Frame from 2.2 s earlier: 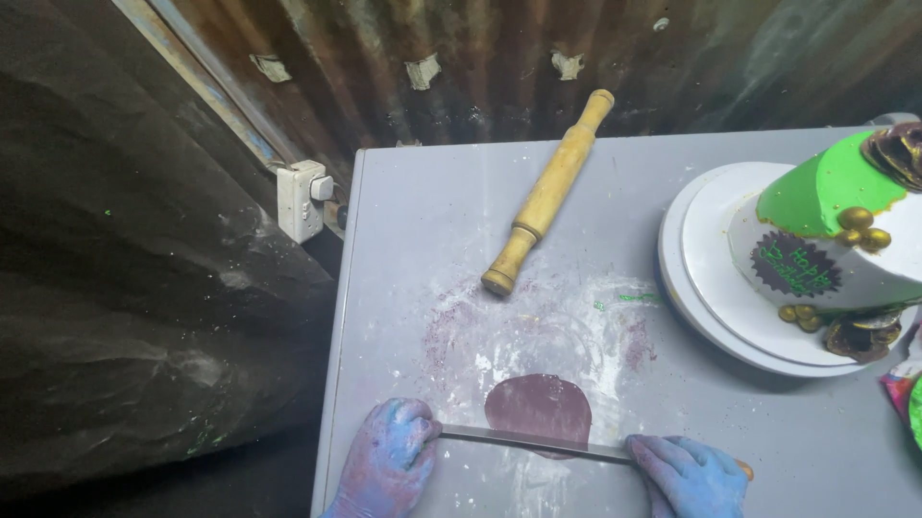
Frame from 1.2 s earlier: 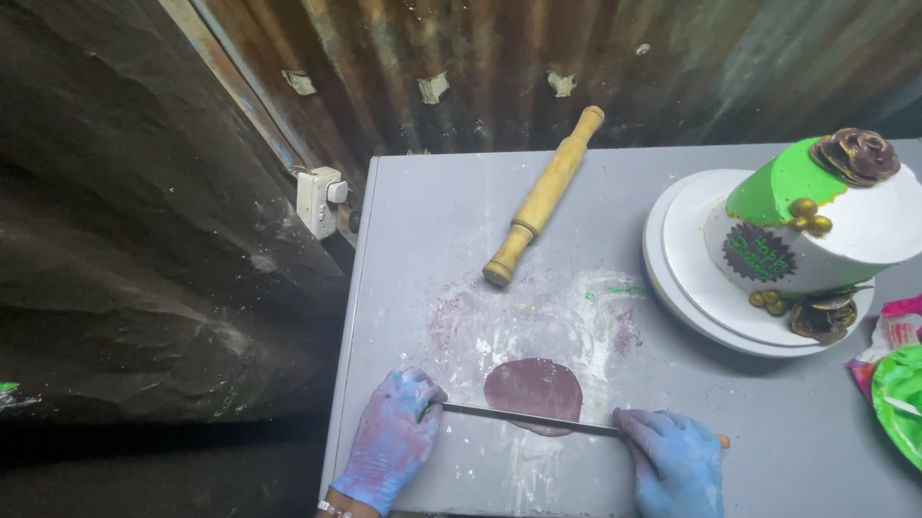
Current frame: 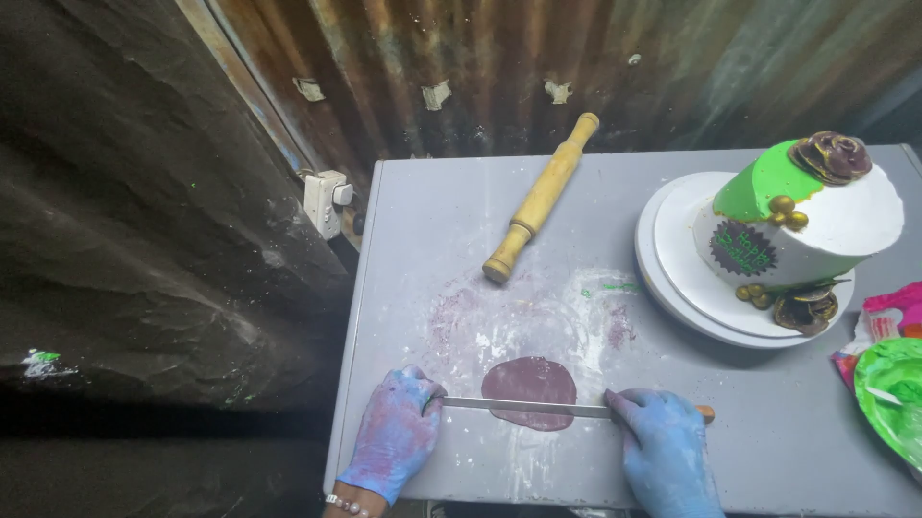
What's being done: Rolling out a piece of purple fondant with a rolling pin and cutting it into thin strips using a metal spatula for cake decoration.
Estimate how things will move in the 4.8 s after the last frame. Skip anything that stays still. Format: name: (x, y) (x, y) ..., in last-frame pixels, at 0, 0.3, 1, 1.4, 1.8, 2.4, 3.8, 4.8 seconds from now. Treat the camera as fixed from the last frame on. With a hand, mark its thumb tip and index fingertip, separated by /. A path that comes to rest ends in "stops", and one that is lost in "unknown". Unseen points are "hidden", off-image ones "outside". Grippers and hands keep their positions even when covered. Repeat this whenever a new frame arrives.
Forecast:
long metal spatula with wooden handle: (572, 410) (571, 413) (573, 418) (573, 417) (569, 413) (569, 423) (573, 425) (661, 405)
thin pale purple fondant strip: hidden hidden hidden hidden hidden hidden (537, 447) (597, 423)
left hand: (437, 399)/(444, 404) (491, 397)/(527, 389) (513, 410)/(511, 417) (507, 408)/(511, 404) (504, 405)/(510, 400) (505, 412)/(507, 413) (525, 396)/(535, 374) (613, 460)/(602, 423)
right hand: (630, 423)/(604, 399) (631, 428)/(604, 402) (637, 432)/(603, 407) (636, 430)/(604, 407) (635, 431)/(602, 404) (634, 438)/(601, 408) (633, 444)/(602, 424) (719, 456)/(705, 425)

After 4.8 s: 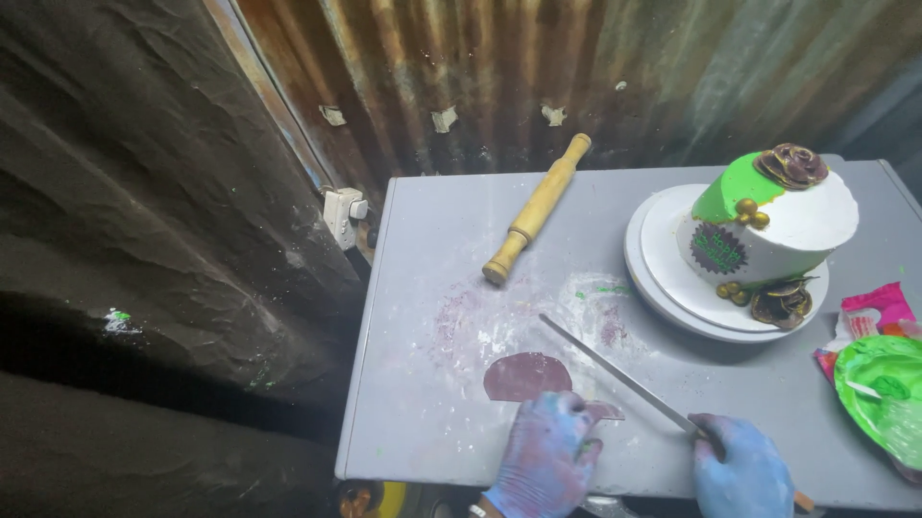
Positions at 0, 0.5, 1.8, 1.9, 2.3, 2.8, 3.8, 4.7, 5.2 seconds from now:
long metal spatula with wooden handle: (651, 399) (656, 399) (583, 406) (584, 408) (575, 422) (574, 421) (569, 413) stops
thin pale purple fondant strip: (588, 411) hidden (665, 398) stops
left hand: (600, 442)/(592, 409) (657, 484)/(668, 443) (541, 421)/(531, 359) (537, 415)/(531, 357) (507, 356)/(513, 326) (526, 343)/(536, 324) (546, 339)/(545, 338) (544, 338)/(541, 337) (549, 353)/(542, 347)
right hand: (705, 444)/(693, 417) (705, 463)/(698, 434) (608, 460)/(600, 435) (607, 467)/(598, 438) (594, 484)/(595, 445) (593, 484)/(597, 445) (586, 491)/(586, 427) stops

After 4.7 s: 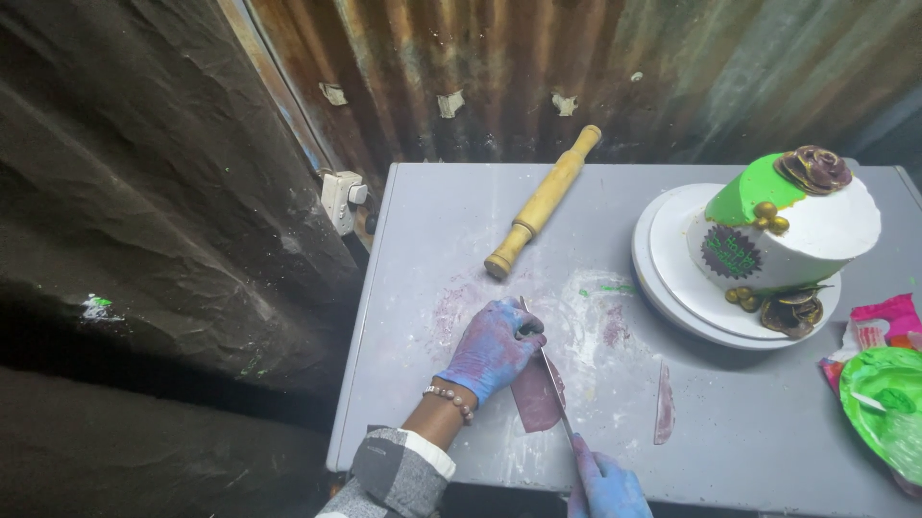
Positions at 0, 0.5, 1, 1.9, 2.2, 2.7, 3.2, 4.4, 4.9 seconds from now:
left hand: (545, 338)/(542, 336) (550, 354)/(542, 347) (542, 352)/(543, 343) (541, 357)/(532, 343) (546, 358)/(531, 339) (546, 361)/(531, 337) (542, 360)/(528, 339) (547, 408)/(530, 357) (546, 409)/(530, 356)
right hand: (578, 490)/(580, 429) (579, 492)/(575, 428) (568, 479)/(571, 439) (564, 501)/(571, 437) (566, 495)/(572, 443) (557, 490)/(569, 443) (568, 503)/(561, 437) (573, 432)/(571, 468) (579, 474)/(582, 439)

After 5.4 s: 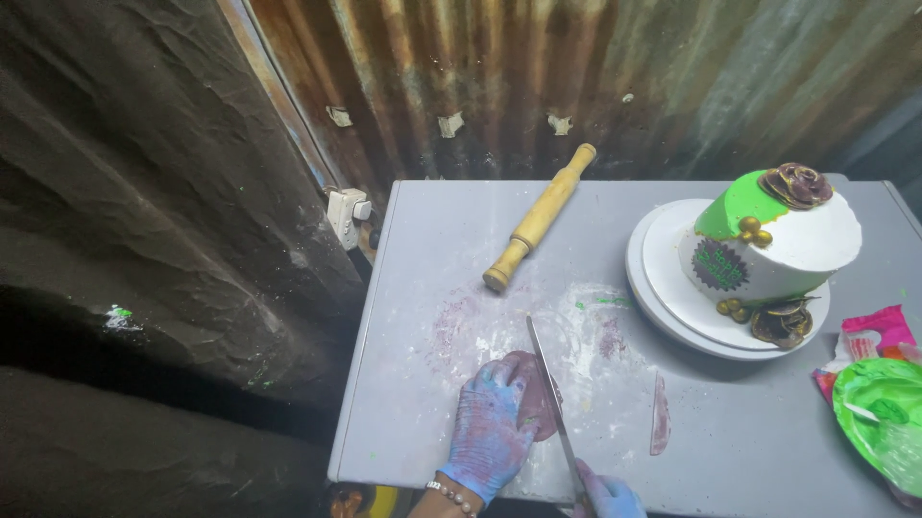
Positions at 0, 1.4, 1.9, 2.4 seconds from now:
long metal spatula with wooden handle: (565, 437) (559, 442) (579, 442) (622, 419)
tapered dark purple fondant strip: hidden (554, 392) (574, 394) (589, 378)
left hand: (539, 421)/(529, 362) (548, 420)/(536, 366) (554, 433)/(534, 369) (543, 425)/(523, 366)
right hand: (580, 459)/(577, 498) (565, 447)/(571, 501) (591, 449)/(583, 501) (625, 496)/(635, 447)

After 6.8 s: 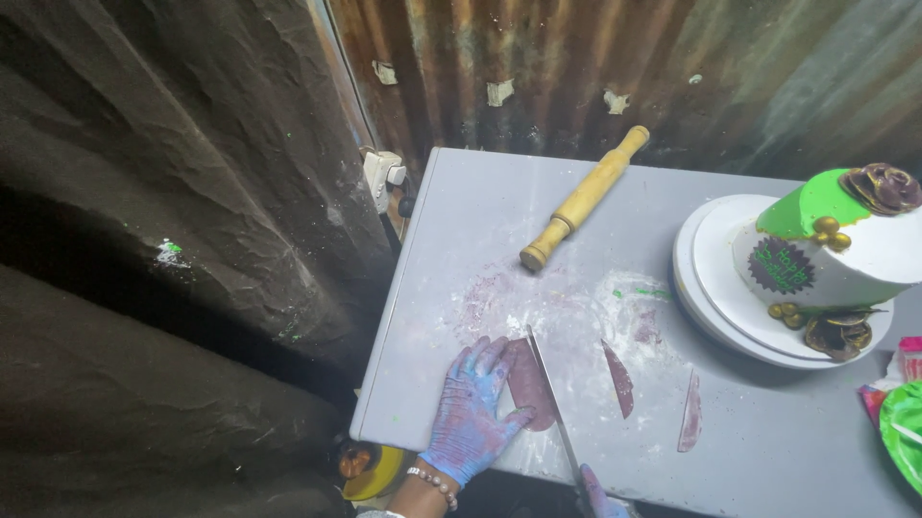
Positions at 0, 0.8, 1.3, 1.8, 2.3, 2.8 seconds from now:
long metal spatula with wooden handle: hidden hidden (604, 444) (598, 465) (586, 465) (589, 472)
left hand: (536, 411)/(515, 350) (527, 401)/(510, 351) (521, 405)/(520, 363) (511, 387)/(506, 351) (510, 382)/(514, 354) (519, 384)/(516, 358)

